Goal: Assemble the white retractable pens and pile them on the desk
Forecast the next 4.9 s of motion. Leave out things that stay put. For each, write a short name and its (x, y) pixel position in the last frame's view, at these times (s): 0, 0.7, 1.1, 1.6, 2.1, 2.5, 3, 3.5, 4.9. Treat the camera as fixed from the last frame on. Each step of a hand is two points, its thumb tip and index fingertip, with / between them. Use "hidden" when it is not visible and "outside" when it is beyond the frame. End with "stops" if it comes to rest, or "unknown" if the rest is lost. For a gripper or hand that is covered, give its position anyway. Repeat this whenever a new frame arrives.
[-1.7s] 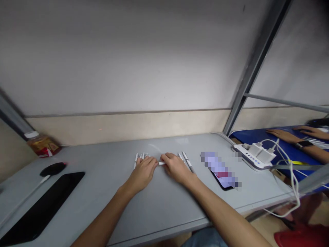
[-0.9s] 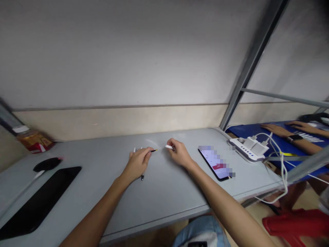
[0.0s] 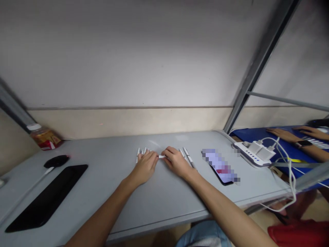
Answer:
white retractable pen: (161, 157) (162, 157) (160, 156) (162, 154) (159, 153) (158, 152) (158, 154) (159, 153) (183, 150)
left hand: (158, 158)/(159, 161) (158, 158)/(159, 159) (157, 158)/(158, 160) (156, 157)/(158, 159) (154, 155)/(156, 157) (151, 154)/(154, 156) (153, 155)/(155, 158) (154, 155)/(154, 159) (149, 156)/(149, 158)
right hand: (165, 158)/(160, 156) (164, 160)/(160, 156) (164, 158)/(160, 157) (166, 156)/(164, 154) (168, 153)/(167, 156) (168, 152)/(169, 158) (166, 154)/(165, 152) (166, 156)/(162, 152) (182, 138)/(181, 135)

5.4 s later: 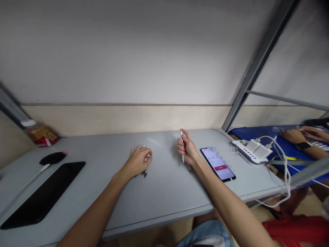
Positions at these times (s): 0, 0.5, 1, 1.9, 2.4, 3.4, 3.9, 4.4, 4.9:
white retractable pen: (182, 147) (182, 147) (177, 150) (185, 159) hidden hidden hidden hidden hidden
white retractable pen: (147, 163) (151, 163) (151, 162) (152, 154) (158, 150) (157, 150) (160, 152) (162, 153) (162, 155)
left hand: (151, 157)/(151, 159) (154, 160)/(155, 161) (155, 160)/(154, 162) (152, 156)/(155, 153) (154, 153)/(160, 154) (148, 152)/(149, 158) (154, 153)/(154, 157) (155, 154)/(155, 157) (157, 155)/(156, 159)
right hand: (181, 135)/(181, 133) (182, 134)/(182, 132) (172, 143)/(171, 141) (180, 153)/(177, 146) (168, 152)/(167, 142) (165, 151)/(164, 152) (166, 152)/(166, 153) (167, 156)/(166, 154) (167, 156)/(164, 154)

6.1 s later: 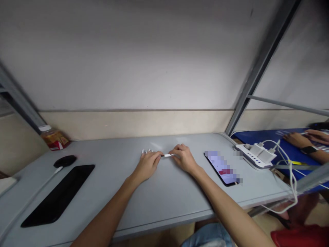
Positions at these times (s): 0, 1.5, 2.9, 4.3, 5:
white retractable pen: (166, 156) (163, 154) (163, 154) (188, 150) (184, 155)
left hand: (160, 157)/(164, 158) (157, 154)/(157, 160) stops
right hand: (173, 157)/(168, 154) (171, 156)/(171, 154) (172, 151)/(176, 160) (189, 137)/(188, 135) (180, 145)/(179, 143)

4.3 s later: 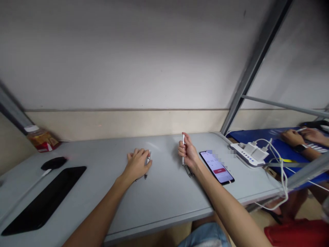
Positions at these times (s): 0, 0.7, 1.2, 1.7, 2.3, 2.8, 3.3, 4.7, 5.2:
white retractable pen: (183, 150) (179, 155) (182, 163) (183, 164) hidden hidden hidden hidden hidden
white retractable pen: (148, 165) (148, 165) (148, 164) (148, 164) (160, 159) (161, 154) (160, 155) (161, 156) (162, 152)
left hand: (150, 160)/(150, 159) (152, 160)/(151, 159) (152, 160)/(152, 160) (154, 162)/(152, 161) (157, 161)/(159, 161) (154, 156)/(154, 161) (153, 157)/(152, 164) (154, 157)/(154, 162) (152, 155)/(156, 155)
right hand: (184, 137)/(183, 135) (175, 145)/(174, 143) (177, 153)/(177, 152) (178, 150)/(179, 142) (169, 158)/(165, 149) (168, 150)/(168, 159) (168, 153)/(167, 153) (171, 157)/(166, 155) (175, 151)/(170, 148)

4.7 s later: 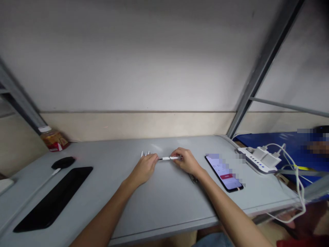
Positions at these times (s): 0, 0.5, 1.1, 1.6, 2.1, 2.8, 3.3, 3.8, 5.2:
left hand: (159, 159)/(158, 164) (157, 158)/(161, 157) (158, 158)/(161, 159) (160, 160)/(162, 163) (160, 160)/(161, 161) (160, 160)/(162, 161) (160, 160)/(162, 162) (160, 160)/(162, 161) (152, 161)/(156, 164)
right hand: (176, 160)/(171, 158) (180, 153)/(175, 151) (175, 156)/(170, 153) (173, 159)/(168, 156) (172, 156)/(173, 163) (173, 157)/(174, 158) (173, 157)/(174, 161) (173, 157)/(172, 155) (171, 160)/(172, 164)

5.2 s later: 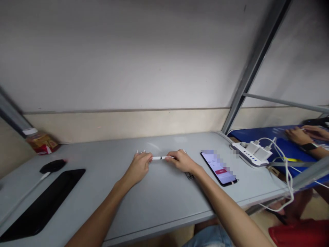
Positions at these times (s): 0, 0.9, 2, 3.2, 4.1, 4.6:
white retractable pen: (160, 158) (184, 149) (183, 151) (176, 157) (181, 166) hidden
white retractable pen: hidden hidden hidden (143, 159) (144, 159) (158, 160)
left hand: (147, 160)/(151, 164) (151, 157)/(151, 156) (145, 158)/(148, 155) (144, 159)/(144, 156) (146, 160)/(144, 157) (156, 161)/(155, 163)
right hand: (166, 159)/(167, 162) (184, 138)/(183, 133) (182, 139)/(181, 134) (172, 148)/(169, 142) (175, 157)/(172, 150) (166, 160)/(162, 151)

